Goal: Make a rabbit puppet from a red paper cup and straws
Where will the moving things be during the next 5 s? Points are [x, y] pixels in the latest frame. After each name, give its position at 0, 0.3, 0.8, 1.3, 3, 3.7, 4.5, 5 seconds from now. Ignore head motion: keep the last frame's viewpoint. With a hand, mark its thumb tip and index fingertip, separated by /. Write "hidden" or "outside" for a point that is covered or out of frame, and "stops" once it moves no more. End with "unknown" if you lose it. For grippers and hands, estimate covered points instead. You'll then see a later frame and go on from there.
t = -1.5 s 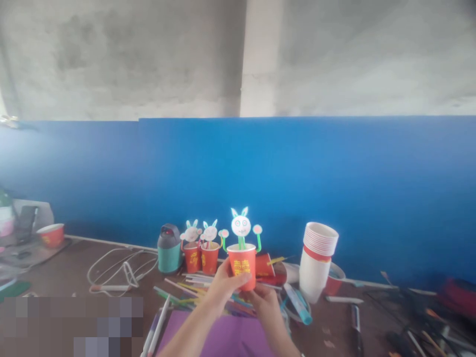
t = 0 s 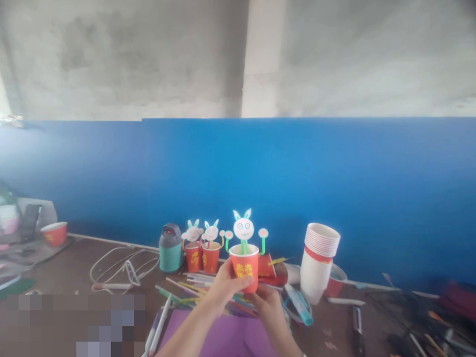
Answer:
red cup rabbit puppet with green ears and green straws: [244, 262] [249, 266] [254, 275] [254, 276] hidden [230, 252] stops
red cup rabbit puppet with purple ears and yellow straws: [267, 266] [267, 266] [267, 266] [267, 266] [267, 266] [256, 265] [249, 275] [248, 296]
left hand: [253, 279]/[249, 260] [256, 290]/[247, 261] [240, 264]/[242, 263] [239, 263]/[241, 269] [223, 268]/[221, 261] [233, 273]/[232, 266] [258, 291]/[248, 257] [242, 266]/[239, 270]
right hand: [243, 288]/[242, 296] [249, 284]/[246, 264] [252, 283]/[250, 271] [253, 283]/[249, 270] unknown

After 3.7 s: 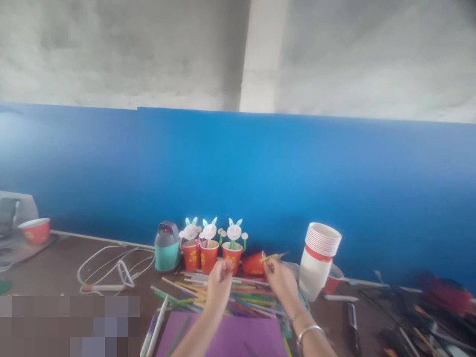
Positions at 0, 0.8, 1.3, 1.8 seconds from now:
red cup rabbit puppet with purple ears and yellow straws: [257, 264] [254, 277] [255, 299] [254, 304]
left hand: [233, 272]/[232, 265] [261, 291]/[250, 256] [244, 266]/[240, 269] [241, 268]/[240, 272]
right hand: [268, 265]/[266, 269] [265, 253]/[266, 249] [250, 263]/[250, 270] [252, 261]/[249, 268]

